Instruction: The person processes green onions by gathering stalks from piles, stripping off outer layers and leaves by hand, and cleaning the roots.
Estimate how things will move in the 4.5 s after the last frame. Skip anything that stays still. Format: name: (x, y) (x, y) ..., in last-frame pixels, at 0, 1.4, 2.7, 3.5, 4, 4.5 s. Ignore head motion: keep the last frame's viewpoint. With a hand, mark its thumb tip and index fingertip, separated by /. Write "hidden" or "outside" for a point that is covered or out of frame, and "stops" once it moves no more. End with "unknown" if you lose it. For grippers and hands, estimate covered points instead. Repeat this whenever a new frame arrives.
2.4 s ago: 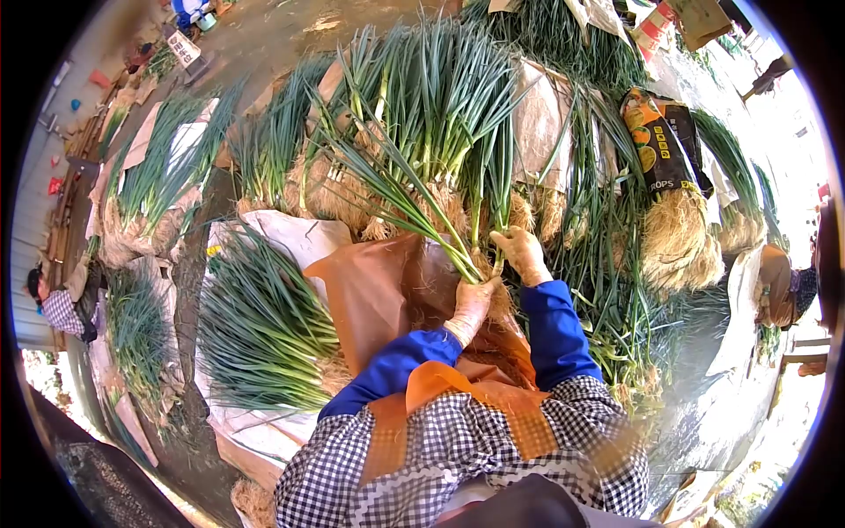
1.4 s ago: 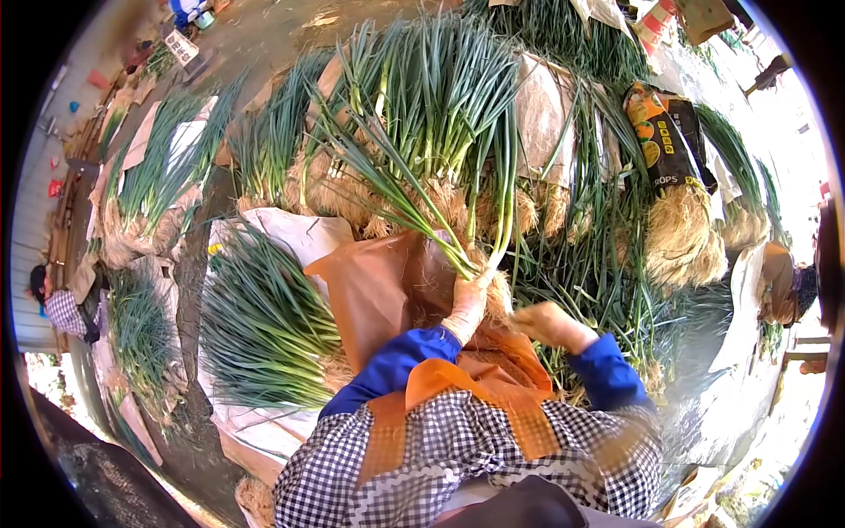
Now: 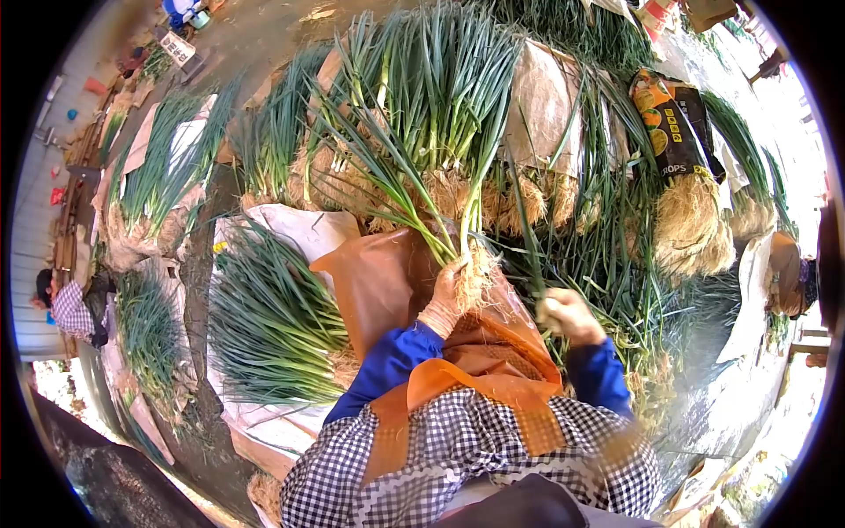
bunch of green onions: (425, 211) (426, 210) (432, 206) (416, 205) (448, 227) (440, 223)
left hand: (467, 255)/(479, 252) (476, 266)/(478, 257) (461, 254)/(470, 256) (437, 269)/(449, 250) (468, 273)/(472, 263) (464, 268)/(467, 265)
right hand: (544, 303)/(543, 316) (487, 232)/(480, 236) (516, 232)/(511, 239) (501, 214)/(492, 222) (523, 239)/(535, 239) (488, 262)/(488, 272)

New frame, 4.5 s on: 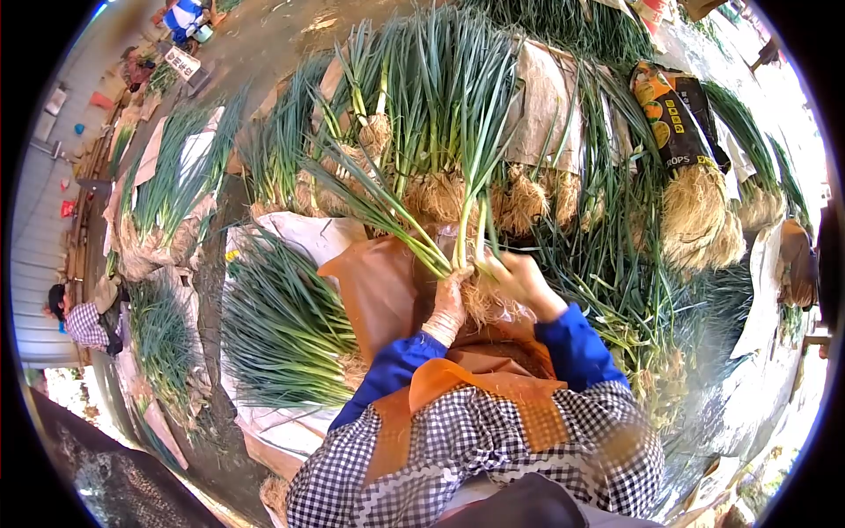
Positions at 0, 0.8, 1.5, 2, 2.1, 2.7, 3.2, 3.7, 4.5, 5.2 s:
bunch of green onions: (442, 224) (449, 233) (446, 233) (444, 237) (433, 234) (413, 192) (453, 202) (452, 206) (435, 190) (420, 187)
left hand: (468, 269)/(471, 266) (480, 283)/(481, 276) (445, 283)/(464, 282) (447, 298)/(475, 285) (425, 296)/(452, 272) (434, 245)/(439, 229) (494, 270)/(492, 258) (475, 265)/(485, 257) (449, 255)/(460, 253) (424, 251)/(440, 250)
right hand: (490, 261)/(491, 271) (542, 293)/(539, 313) (517, 230)/(509, 241) (582, 325)/(582, 320) (580, 340)/(587, 336) (489, 189)/(488, 190) (491, 233)/(506, 246) (511, 224)/(507, 213) (466, 229)/(457, 233) (448, 246)/(448, 247)

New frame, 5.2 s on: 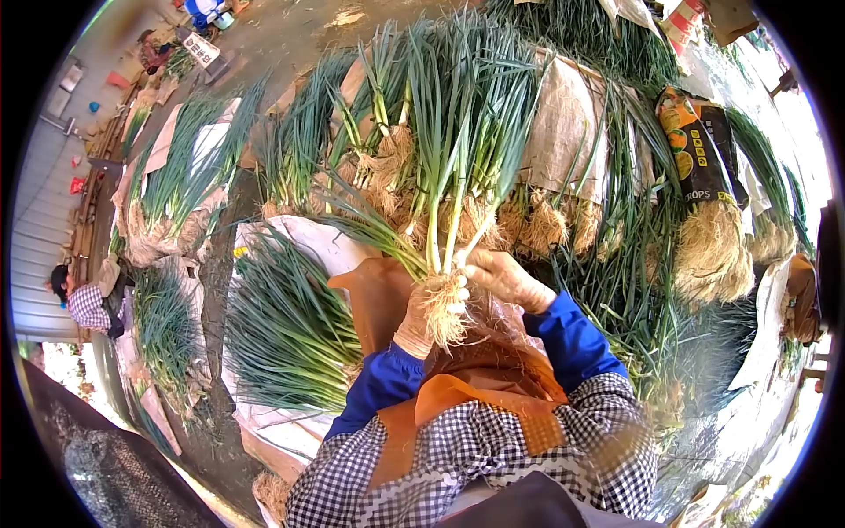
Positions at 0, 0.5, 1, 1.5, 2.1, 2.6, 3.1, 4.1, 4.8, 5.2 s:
bunch of green onions: (442, 211) (418, 201) (427, 205) (468, 225) (476, 226) (470, 222) (463, 223) (473, 216) (464, 213) (461, 212)
left hand: (442, 277)/(458, 277) (441, 270)/(447, 247) (447, 280)/(455, 254) (507, 301)/(512, 291) (508, 298)/(513, 288) (502, 301)/(511, 295) (477, 286)/(488, 278) (497, 294)/(502, 287) (477, 293)/(490, 281) (473, 287)/(487, 277)
right hand: (467, 276)/(466, 274) (476, 190)/(494, 192) (478, 202)/(488, 208) (528, 240)/(527, 250) (578, 322)/(594, 322) (508, 241)/(518, 254) (576, 321)/(587, 326) (506, 244)/(516, 253) (513, 216)/(499, 216) (521, 294)/(519, 302)

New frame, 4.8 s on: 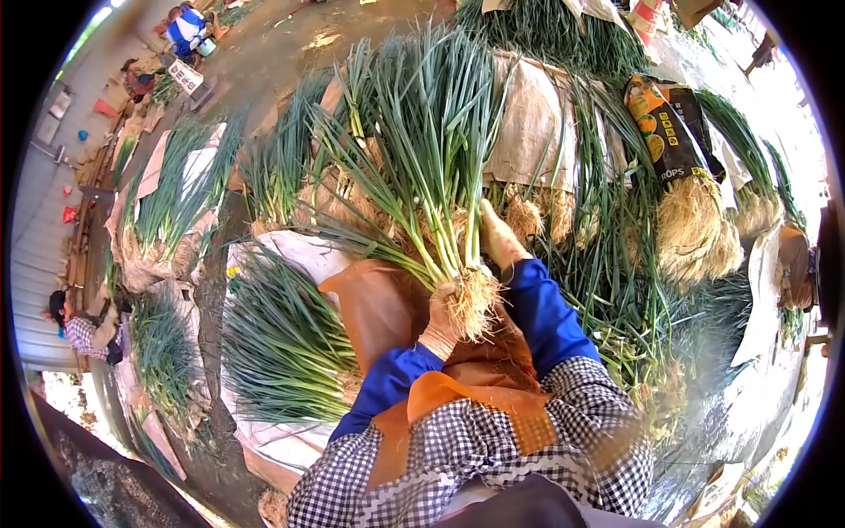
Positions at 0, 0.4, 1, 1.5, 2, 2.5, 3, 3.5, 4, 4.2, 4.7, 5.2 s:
bunch of green onions: (438, 211) (436, 211) (434, 212) (431, 208) (436, 211) (445, 197) (487, 227) (489, 213) (466, 182) (484, 196) (474, 219) (469, 219)
left hand: (457, 286)/(469, 274) (454, 282)/(466, 271) (439, 279)/(455, 266) (442, 279)/(457, 272) (445, 274)/(458, 267) (486, 304)/(470, 284) (484, 268)/(490, 243) (509, 227)/(511, 220) (491, 193)/(485, 189) (504, 212)/(500, 209) (491, 236)/(493, 233) (489, 236)/(489, 232)
right hand: (486, 210)/(473, 212) (499, 283)/(500, 292) (485, 290)/(497, 295) (462, 273)/(453, 274) (517, 292)/(520, 282) (459, 266)/(459, 236) (527, 288)/(490, 279) (559, 326)/(559, 308) (582, 344)/(575, 337) (541, 299)/(539, 281) (523, 293)/(520, 283) (542, 314)/(546, 308)

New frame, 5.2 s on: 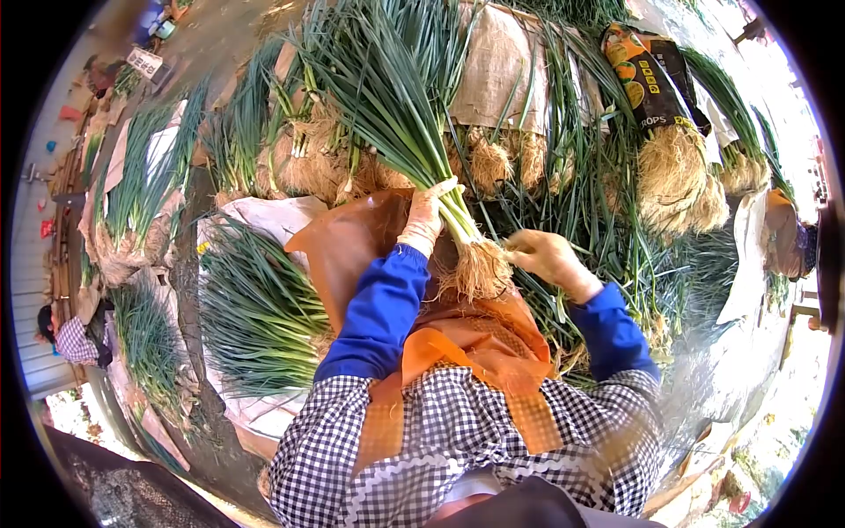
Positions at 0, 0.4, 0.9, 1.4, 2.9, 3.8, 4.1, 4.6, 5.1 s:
bunch of green onions: (429, 165) (423, 167) (403, 157) (332, 163) (148, 347) (266, 316) hidden hidden hidden
small bunch of green onions: hidden hidden hidden hidden hidden (388, 100) (408, 98) (445, 145) (431, 156)
left hand: (452, 181)/(452, 178) (447, 182)/(446, 178) (420, 169)/(426, 168) (329, 170)/(349, 153) (122, 331)/(128, 310) (289, 310)/(276, 317) (308, 237)/(304, 223) (458, 238)/(464, 233) (437, 224)/(433, 215)
right hand: (512, 262)/(517, 256) (529, 308)/(541, 302) (565, 318)/(570, 311) (498, 328)/(492, 328) (416, 248)/(420, 263) (386, 152)/(407, 147) (409, 144)/(414, 150) (450, 177)/(445, 185) (514, 254)/(528, 249)

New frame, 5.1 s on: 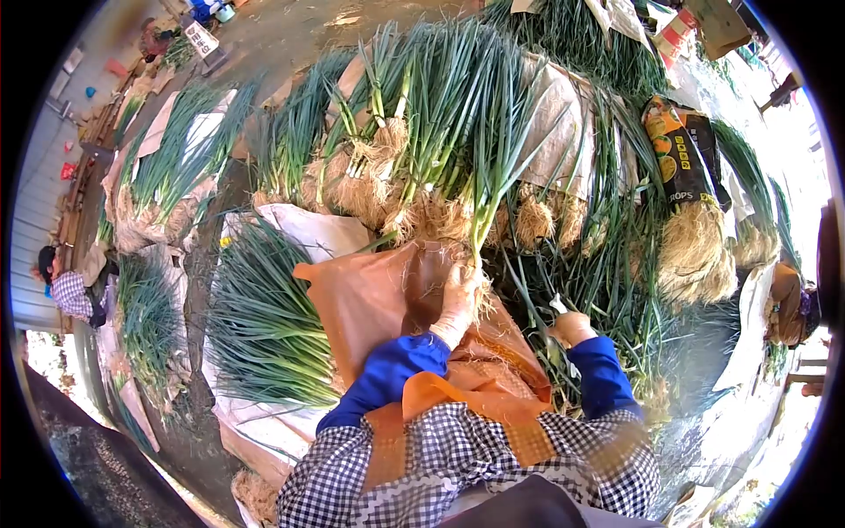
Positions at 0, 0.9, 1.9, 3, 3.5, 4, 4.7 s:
small bunch of green onions: (487, 205) (531, 210) (500, 198) (496, 195) (487, 197) stops
left hand: (482, 269)/(479, 260) (504, 281)/(522, 283) (496, 278)/(483, 260) (487, 272)/(491, 269) (487, 282)/(493, 275) (495, 280)/(488, 271) (497, 284)/(486, 271)
right hand: (541, 307)/(554, 304) (525, 231)/(507, 240) (491, 240)/(496, 248) (516, 242)/(509, 250) (502, 247)/(501, 265) (507, 258)/(518, 262) (488, 249)/(501, 256)

